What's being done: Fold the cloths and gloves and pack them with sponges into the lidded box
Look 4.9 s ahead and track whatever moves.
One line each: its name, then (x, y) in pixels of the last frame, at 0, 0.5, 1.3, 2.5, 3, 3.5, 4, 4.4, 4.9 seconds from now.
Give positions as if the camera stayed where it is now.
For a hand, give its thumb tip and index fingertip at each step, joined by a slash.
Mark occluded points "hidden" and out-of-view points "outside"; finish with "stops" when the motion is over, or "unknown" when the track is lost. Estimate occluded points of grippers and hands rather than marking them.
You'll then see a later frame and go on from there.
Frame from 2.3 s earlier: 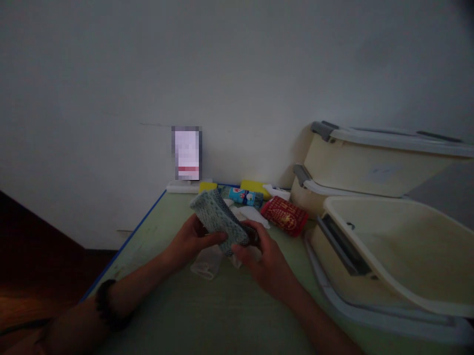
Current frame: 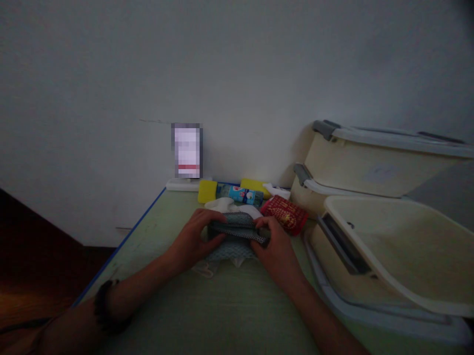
green patterned cloth: (235, 237) (234, 237) (234, 238) (235, 260) (233, 279) (234, 249) (230, 244) stops
left hand: (222, 235)/(226, 223) (225, 233)/(228, 230) (221, 230)/(221, 225) (215, 289)/(238, 276) (228, 272)/(242, 266) (226, 238)/(224, 222) (218, 224)/(218, 213) (221, 228)/(219, 217) (219, 226)/(216, 210)
right hand: (256, 240)/(256, 229) (250, 235)/(249, 234) (255, 232)/(252, 228) (255, 281)/(256, 275) (257, 295)/(256, 280) (248, 227)/(252, 217) (247, 231)/(255, 213) (250, 234)/(252, 226) (253, 232)/(260, 231)

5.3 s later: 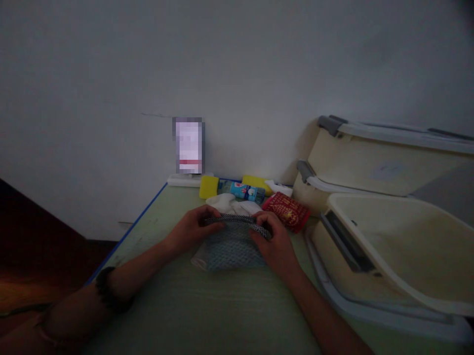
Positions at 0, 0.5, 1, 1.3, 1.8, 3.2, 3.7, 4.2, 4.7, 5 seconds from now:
green patterned cloth: (234, 243) (232, 242) (233, 240) (233, 239) (233, 240) (238, 228) (235, 225) (236, 222) (236, 226) (237, 233)
left hand: (224, 225)/(220, 220) (221, 221)/(216, 216) (222, 221)/(216, 212) (221, 219)/(214, 209) (221, 218)/(215, 212) (230, 229)/(232, 221) (224, 217)/(226, 211) (221, 220)/(224, 214) (218, 217)/(223, 218) (213, 217)/(215, 220)
right hand: (254, 232)/(260, 230) (250, 232)/(255, 225) (254, 222)/(258, 221) (257, 220)/(261, 218) (257, 220)/(259, 219) (261, 216)/(251, 210) (257, 222)/(250, 212) (259, 224)/(256, 221) (264, 230)/(253, 219) (267, 231)/(259, 230)

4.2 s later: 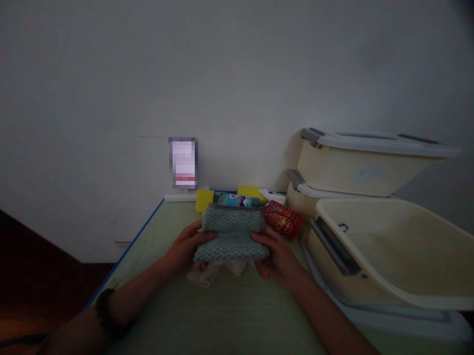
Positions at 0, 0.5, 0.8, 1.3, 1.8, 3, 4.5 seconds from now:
green patterned cloth: (232, 235) (231, 238) (233, 246) (235, 243) (235, 236) (225, 238) outside
open cream plastic box: (392, 257) (392, 257) (392, 257) (392, 257) (392, 257) (392, 257) (357, 268)
left hand: (217, 234)/(220, 227) (213, 232)/(218, 231) (209, 232)/(211, 234) (206, 236)/(210, 236) (219, 246)/(210, 234) (224, 244)/(220, 233) (288, 227)/(279, 207)
right hand: (253, 235)/(251, 232) (258, 241)/(248, 230) (261, 242)/(254, 241) (264, 235)/(260, 237) (249, 242)/(250, 219) (232, 252)/(231, 228) outside

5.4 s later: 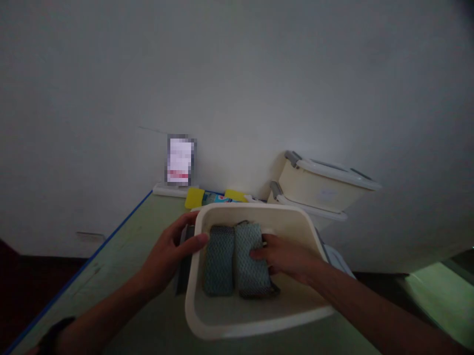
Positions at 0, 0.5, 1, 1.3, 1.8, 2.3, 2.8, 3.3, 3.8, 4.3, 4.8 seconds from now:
green patterned cloth: (251, 260) (248, 260) (244, 258) (244, 261) (271, 259) (305, 262) (270, 263) (313, 268) (321, 263) stops
open cream plastic box: (258, 268) (259, 269) (261, 271) (261, 270) (283, 261) (317, 265) (280, 275) (332, 266) (341, 265) stops
white rubber glove: (240, 227) (240, 227) (240, 227) (240, 227) (240, 227) (240, 227) (240, 227) (240, 227) (240, 227) (240, 227) (223, 227)
left hand: (210, 233)/(209, 217) (210, 236)/(212, 217) (211, 236)/(211, 217) (210, 234)/(209, 216) (235, 225)/(231, 210) (280, 229)/(269, 213) (247, 227)/(237, 209) (288, 229)/(281, 216) (284, 220)/(279, 215) (210, 238)/(216, 225) (208, 227)/(210, 227)
right hand: (253, 255)/(246, 246) (253, 251)/(264, 257) (250, 288)/(251, 288) (248, 268)/(238, 245) (279, 254)/(269, 241) (317, 287)/(293, 255) (278, 289)/(259, 261) (314, 271)/(298, 254) (327, 233)/(316, 226) (250, 225)/(245, 221) (226, 240)/(223, 232)

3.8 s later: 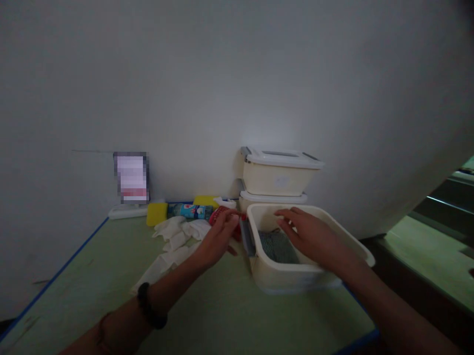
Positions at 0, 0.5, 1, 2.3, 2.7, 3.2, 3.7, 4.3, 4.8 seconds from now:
white rubber glove: (190, 240) (190, 240) (175, 243) (171, 250) (175, 252) (167, 260) (167, 269) (168, 282) (170, 265)
left hand: (238, 218)/(239, 214) (174, 254)/(181, 239) (169, 244)/(173, 243) (167, 248)/(164, 255) (169, 253)/(171, 246) (167, 247)/(169, 249) unknown
right hand: (280, 222)/(273, 216) (199, 233)/(198, 230) (190, 252)/(188, 244) (197, 240)/(193, 238) (189, 243)/(193, 249) (177, 263)/(185, 252) (187, 248)/(174, 263) (185, 262)/(194, 256) (183, 258)/(187, 246)

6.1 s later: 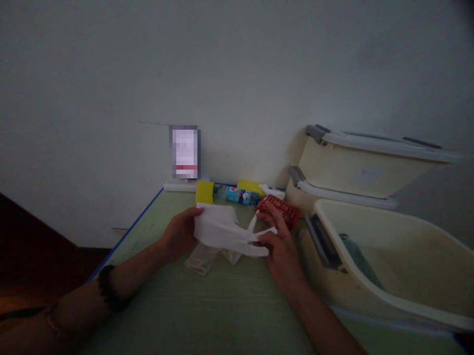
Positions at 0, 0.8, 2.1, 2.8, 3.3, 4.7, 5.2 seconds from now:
white rubber glove: (224, 231) (232, 249) (236, 249) (237, 270) (236, 268) (236, 286) (236, 284)
left hand: (207, 212)/(215, 209) (222, 224)/(221, 223) (223, 229)/(218, 219) (228, 235)/(220, 231) (227, 231)/(227, 220) (231, 242)/(227, 242) (231, 243)/(226, 241)
right hand: (261, 234)/(264, 207) (248, 235)/(249, 243) (252, 230)/(253, 233) (250, 232)/(254, 230) (250, 237)/(252, 235) (236, 252)/(234, 250) (236, 248)/(235, 246)

